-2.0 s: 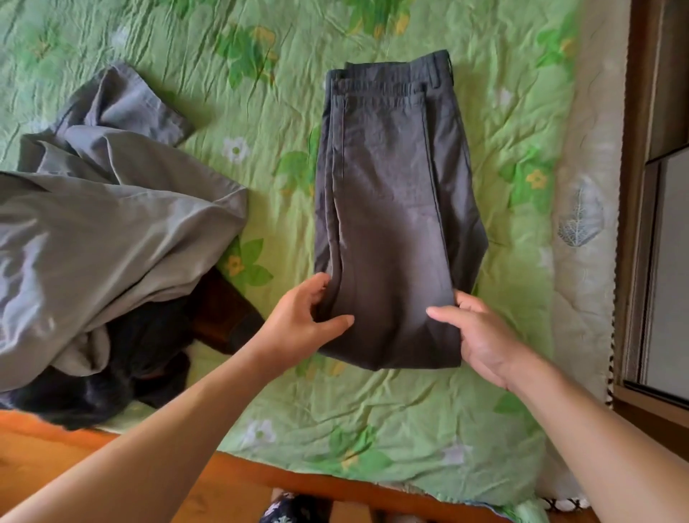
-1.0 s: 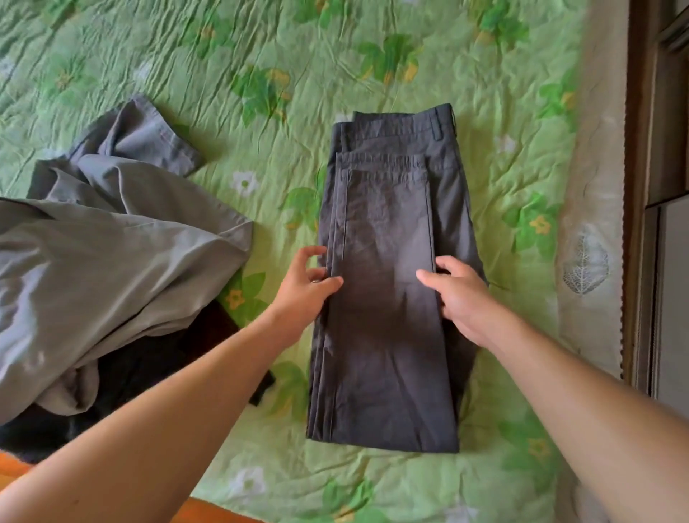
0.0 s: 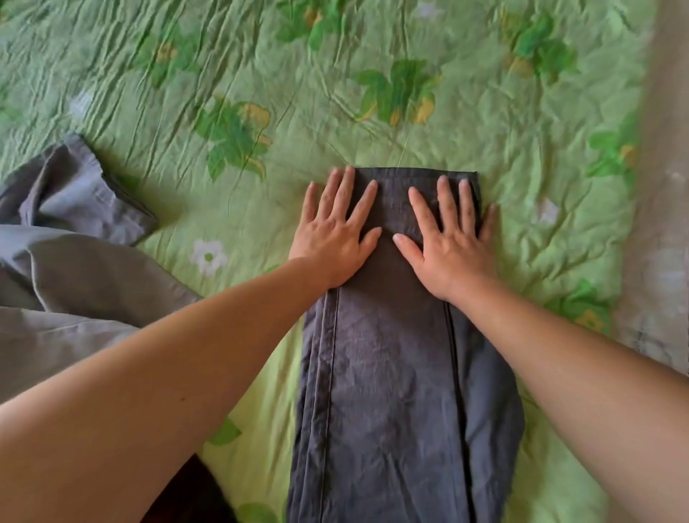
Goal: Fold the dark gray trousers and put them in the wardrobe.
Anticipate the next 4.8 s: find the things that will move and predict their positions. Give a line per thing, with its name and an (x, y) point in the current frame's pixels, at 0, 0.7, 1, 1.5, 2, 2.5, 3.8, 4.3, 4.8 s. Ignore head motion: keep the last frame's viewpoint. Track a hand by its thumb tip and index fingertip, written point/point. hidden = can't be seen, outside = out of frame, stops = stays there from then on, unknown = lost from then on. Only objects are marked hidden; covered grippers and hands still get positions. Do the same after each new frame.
dark gray trousers: (398, 356) (398, 356) (398, 356) (398, 356) (394, 358) (398, 365) (397, 365) (404, 378) (404, 378)
left hand: (375, 227)/(367, 182) (361, 396)/(358, 341) (349, 411)/(349, 357) (363, 441)/(365, 383) (369, 433)/(370, 378) (370, 432)/(369, 378) (370, 431)/(369, 377) (370, 431)/(367, 377) (370, 439)/(365, 381)
right hand: (398, 235)/(416, 189) (392, 391)/(400, 337) (397, 402)/(407, 350) (490, 449)/(504, 392) (507, 426)/(505, 386) (534, 435)/(517, 397) (515, 427)/(514, 389) (535, 429)/(511, 391) (432, 471)/(441, 411)

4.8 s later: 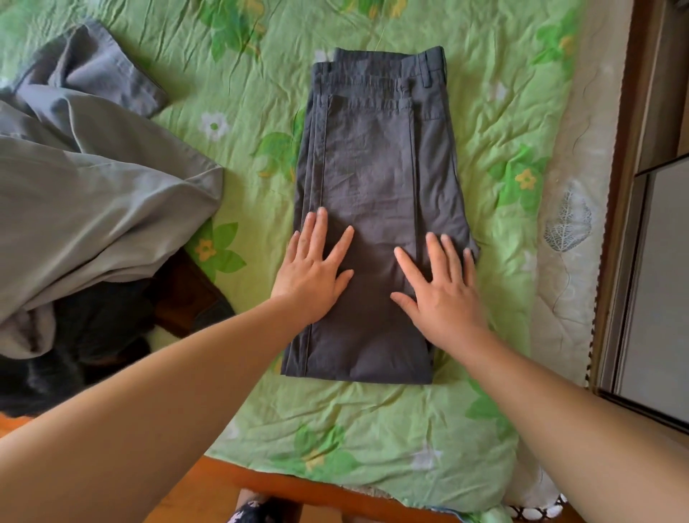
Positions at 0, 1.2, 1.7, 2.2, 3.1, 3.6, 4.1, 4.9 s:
dark gray trousers: (377, 218) (386, 141) (379, 181) (366, 288) (368, 258) (368, 258) (368, 258) (413, 104)
left hand: (350, 268)/(345, 223) (328, 123)/(329, 125) (319, 237)/(320, 224) (304, 325)/(304, 308) (333, 240)/(329, 193) (341, 266)/(341, 221) (334, 257)/(334, 219) (327, 79)/(339, 56)
right hand: (398, 293)/(406, 250) (423, 131)/(421, 140) (419, 245)/(420, 240) (402, 327)/(408, 320) (398, 240)/(409, 192) (385, 265)/(402, 214) (392, 262)/(406, 227) (488, 91)/(497, 66)

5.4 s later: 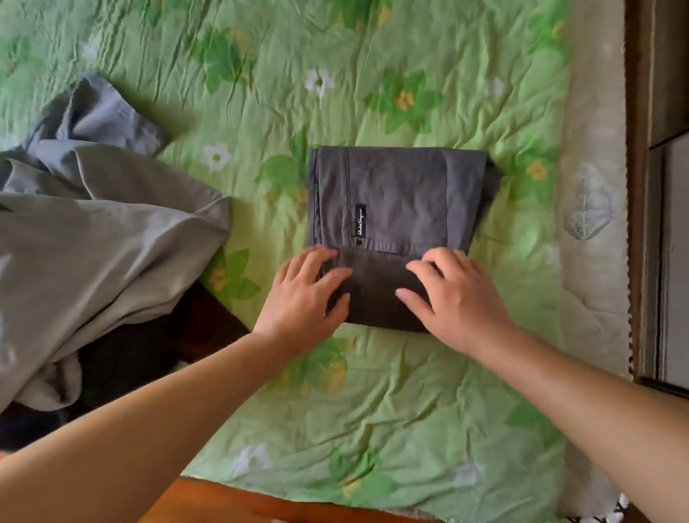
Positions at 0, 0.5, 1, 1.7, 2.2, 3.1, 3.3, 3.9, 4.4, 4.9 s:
dark gray trousers: (396, 237) (391, 235) (394, 237) (474, 238) hidden hidden hidden hidden hidden hidden
left hand: (343, 299)/(344, 272) (370, 228)/(363, 186) (342, 231)/(332, 195) (385, 293)/(395, 153) unknown
right hand: (401, 292)/(416, 272) (382, 228)/(401, 185) (437, 241)/(448, 216) (577, 263)/(560, 173) unknown

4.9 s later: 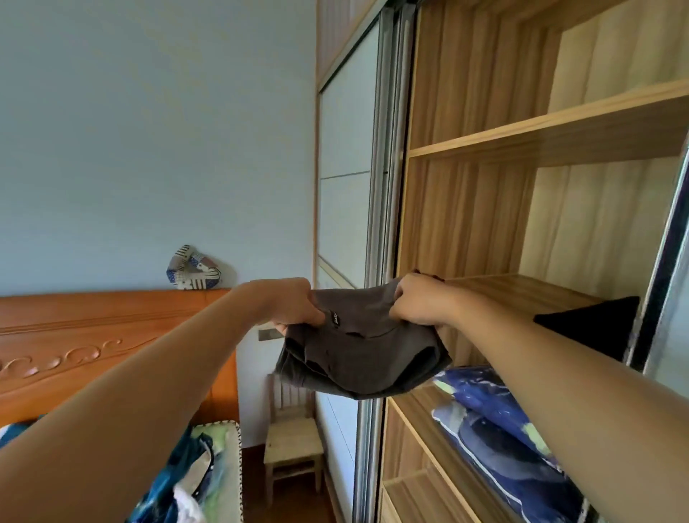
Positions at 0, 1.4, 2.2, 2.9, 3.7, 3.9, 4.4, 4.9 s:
dark gray trousers: (363, 340) (628, 310) (653, 322) (617, 308) (612, 309) (612, 309) (612, 309) hidden
left hand: (321, 320)/(310, 324) (582, 289)/(582, 288) (630, 320)/(640, 317) (583, 335)/(608, 314) (524, 313)/(534, 309) (508, 318)/(515, 320) (460, 462)/(476, 471) outside
right hand: (395, 311)/(405, 311) (682, 311)/outside (651, 323)/outside (595, 343)/(638, 328) (551, 337)/(578, 342) (517, 347)/(551, 358) outside unknown

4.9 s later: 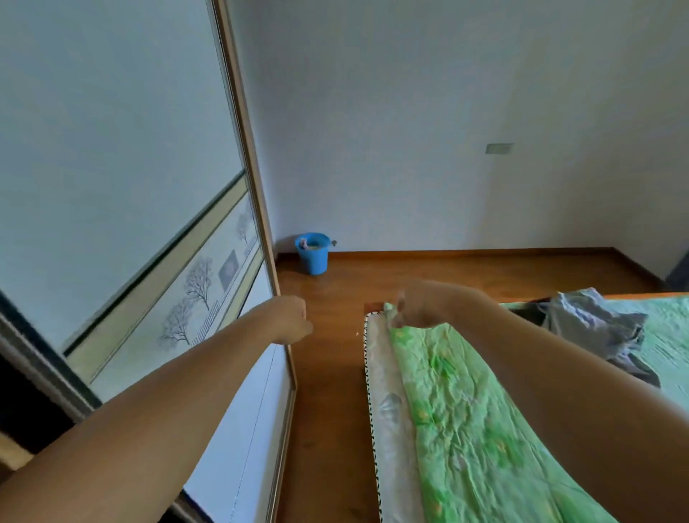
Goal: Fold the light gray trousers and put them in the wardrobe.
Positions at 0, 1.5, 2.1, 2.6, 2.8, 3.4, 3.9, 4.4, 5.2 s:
light gray trousers: (594, 327) (594, 327) (594, 327) (594, 327) (594, 327) (594, 327) (594, 327) (594, 327) (586, 292)
left hand: (307, 323)/(302, 326) (378, 201)/(377, 204) (403, 191)/(405, 193) (439, 192)/(442, 194) (465, 200)/(469, 203) (559, 231)/(561, 236) (596, 266)/(597, 271) (625, 306)/(638, 321) (645, 280)/(651, 285)
right hand: (390, 318)/(399, 312) (407, 205)/(413, 207) (427, 200)/(435, 205) (455, 203)/(459, 208) (477, 213)/(480, 217) (550, 248)/(552, 256) (576, 269)/(576, 278) (584, 286)/(590, 298) (588, 272)/(599, 279)

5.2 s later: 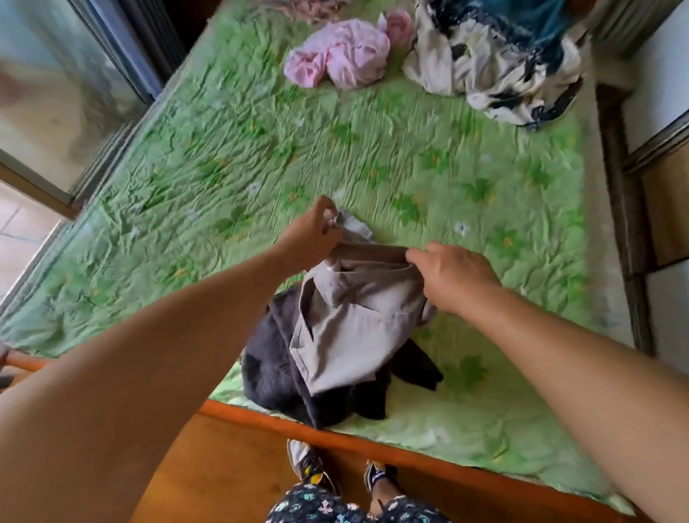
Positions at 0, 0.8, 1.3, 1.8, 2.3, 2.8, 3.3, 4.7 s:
light gray trousers: (361, 307) (453, 203) (396, 214) (328, 209) (387, 175) (435, 64) outside outside
left hand: (332, 233)/(338, 219) outside outside (213, 44)/(248, 71) outside/(252, 2) outside unknown
right hand: (433, 270)/(411, 259) (594, 171)/(581, 149) (439, 291)/(456, 260) (471, 252)/(453, 245) (528, 187)/(560, 184) outside unknown

